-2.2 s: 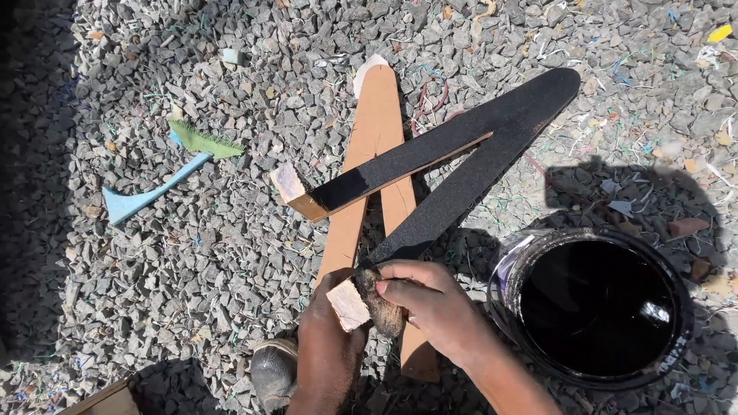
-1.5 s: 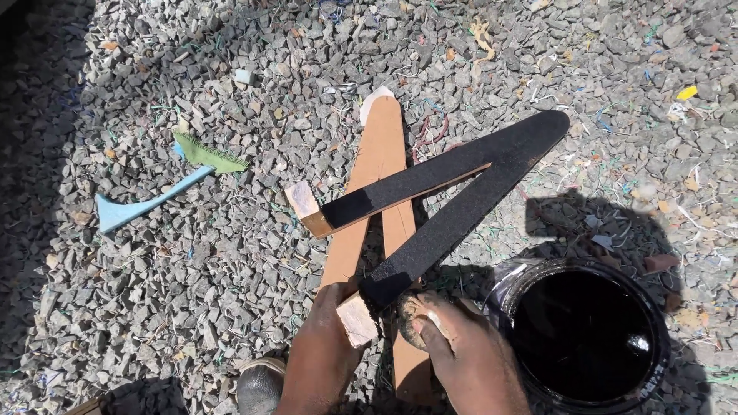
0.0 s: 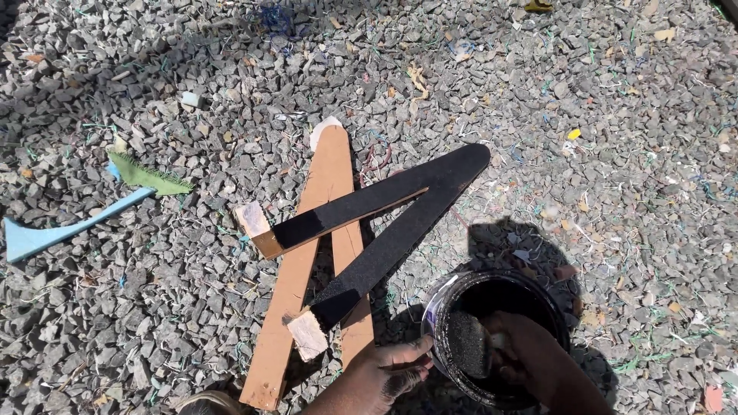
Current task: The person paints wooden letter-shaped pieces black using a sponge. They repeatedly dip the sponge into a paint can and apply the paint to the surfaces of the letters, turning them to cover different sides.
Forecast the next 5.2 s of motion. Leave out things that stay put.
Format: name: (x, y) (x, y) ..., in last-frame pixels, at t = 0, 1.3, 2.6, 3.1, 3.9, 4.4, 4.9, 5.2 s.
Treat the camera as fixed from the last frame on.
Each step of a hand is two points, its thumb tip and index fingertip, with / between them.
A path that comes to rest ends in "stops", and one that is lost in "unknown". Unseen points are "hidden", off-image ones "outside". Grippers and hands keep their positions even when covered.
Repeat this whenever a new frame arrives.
V-shaped wooden letter, partly painted black: (386, 240) (344, 233) (344, 223) (328, 206) (312, 211) stops
paint-stained sponge: (469, 342) (386, 297) (307, 275) (302, 272) (299, 232) (323, 210) (357, 200) (375, 205)
left hand: (418, 374)/(428, 349) (217, 223)/(248, 228) (214, 209)/(230, 226) (218, 264)/(221, 263) (138, 227)/(136, 222) outside (324, 269)/(326, 261) (290, 245)/(294, 252)
right hand: (492, 326)/(489, 334) (415, 290)/(401, 282) (306, 295)/(314, 289) (301, 280)/(301, 263) (307, 226)/(308, 210) (341, 211)/(333, 192) (377, 202)/(374, 187) (387, 206)/(392, 191)

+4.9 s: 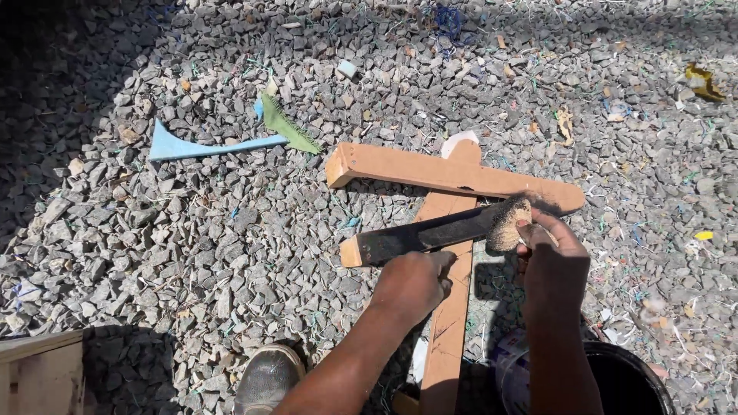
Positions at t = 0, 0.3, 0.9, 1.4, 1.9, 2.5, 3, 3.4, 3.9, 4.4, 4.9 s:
V-shaped wooden letter, partly painted black: (452, 221) (452, 221) (452, 221) (452, 221) (452, 221) (461, 215) (445, 217) (449, 219) (450, 232) (449, 241) (455, 237)
paint-stained sponge: (509, 225) (528, 237) (470, 224) (465, 231) (493, 232) (414, 235) (330, 269) (524, 225) (520, 221) (498, 239) (524, 230)
left hand: (441, 276)/(442, 268) (426, 243)/(426, 251) (110, 157)/(96, 140) (338, 260)/(344, 242) (214, 270)/(170, 247) (356, 273)/(349, 237) (360, 272)/(355, 245) (350, 234)/(356, 263) (363, 241)/(352, 257) (357, 249)/(343, 241) (365, 273)/(340, 240)
right hand: (534, 236)/(530, 218) (546, 244)/(548, 229) (493, 232)/(487, 211) (496, 248)/(481, 225) (509, 244)/(509, 227) (436, 236)/(433, 229) (346, 261)/(339, 261) (532, 225)/(532, 215) (533, 224)/(529, 217) (500, 235)/(495, 229) (530, 233)/(520, 226)

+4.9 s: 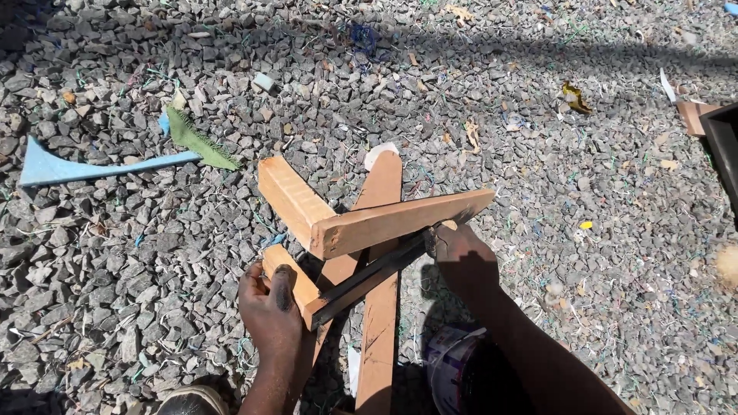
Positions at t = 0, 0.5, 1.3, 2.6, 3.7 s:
V-shaped wooden letter, partly painted black: (375, 251) (376, 254) (379, 244) (381, 189) (382, 221)
paint-stained sponge: (439, 237) (454, 250) (340, 304) (487, 210) (472, 232)
left hand: (288, 296)/(259, 265) (287, 291)/(261, 269) (271, 268)/(260, 266) (272, 232)/(286, 265) (274, 252)/(275, 270)
right hand: (444, 240)/(436, 234) (460, 248)/(457, 254) (349, 296)/(344, 283) (503, 210)/(505, 208) (486, 227)/(500, 227)

